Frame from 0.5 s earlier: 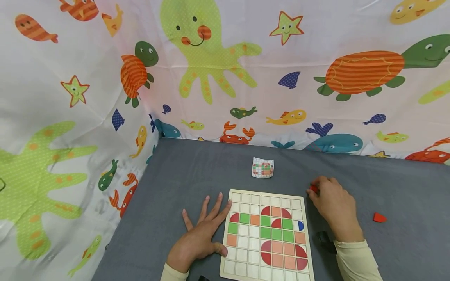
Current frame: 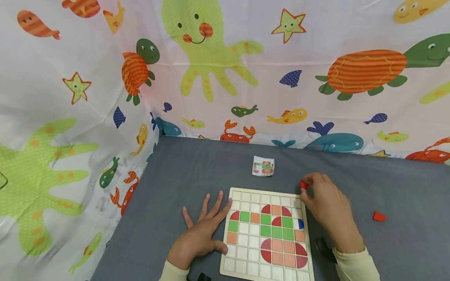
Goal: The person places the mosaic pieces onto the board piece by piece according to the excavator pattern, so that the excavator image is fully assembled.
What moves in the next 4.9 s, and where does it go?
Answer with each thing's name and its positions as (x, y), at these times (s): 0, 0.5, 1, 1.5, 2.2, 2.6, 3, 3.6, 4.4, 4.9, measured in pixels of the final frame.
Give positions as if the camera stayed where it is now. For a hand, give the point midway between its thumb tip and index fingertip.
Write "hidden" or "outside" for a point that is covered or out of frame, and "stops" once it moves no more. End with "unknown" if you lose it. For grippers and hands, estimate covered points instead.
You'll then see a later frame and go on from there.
red quarter-circle mosaic piece: (304, 185) (258, 218) (241, 242) (232, 252) (231, 250) (231, 250) (231, 251) (230, 249) (236, 248) (236, 248)
right hand: (303, 187) (261, 220) (242, 243) (234, 257) (233, 253) (233, 253) (231, 253) (234, 249) (309, 211) (368, 209)

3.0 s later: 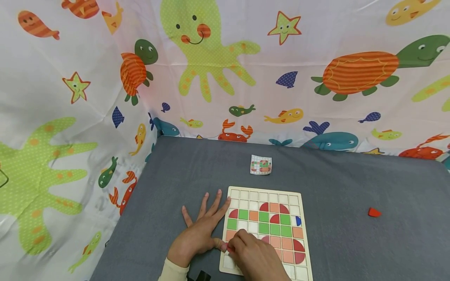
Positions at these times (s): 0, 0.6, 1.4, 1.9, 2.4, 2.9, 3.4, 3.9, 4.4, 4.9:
red quarter-circle mosaic piece: (374, 212) (374, 212) (374, 212) (374, 212) (374, 212) (375, 212) (375, 211) (364, 210) (306, 219) (254, 244)
right hand: (230, 251) (233, 247) (306, 208) (363, 206) (386, 215) (378, 216) (374, 216) (361, 210) (304, 221) (254, 246)

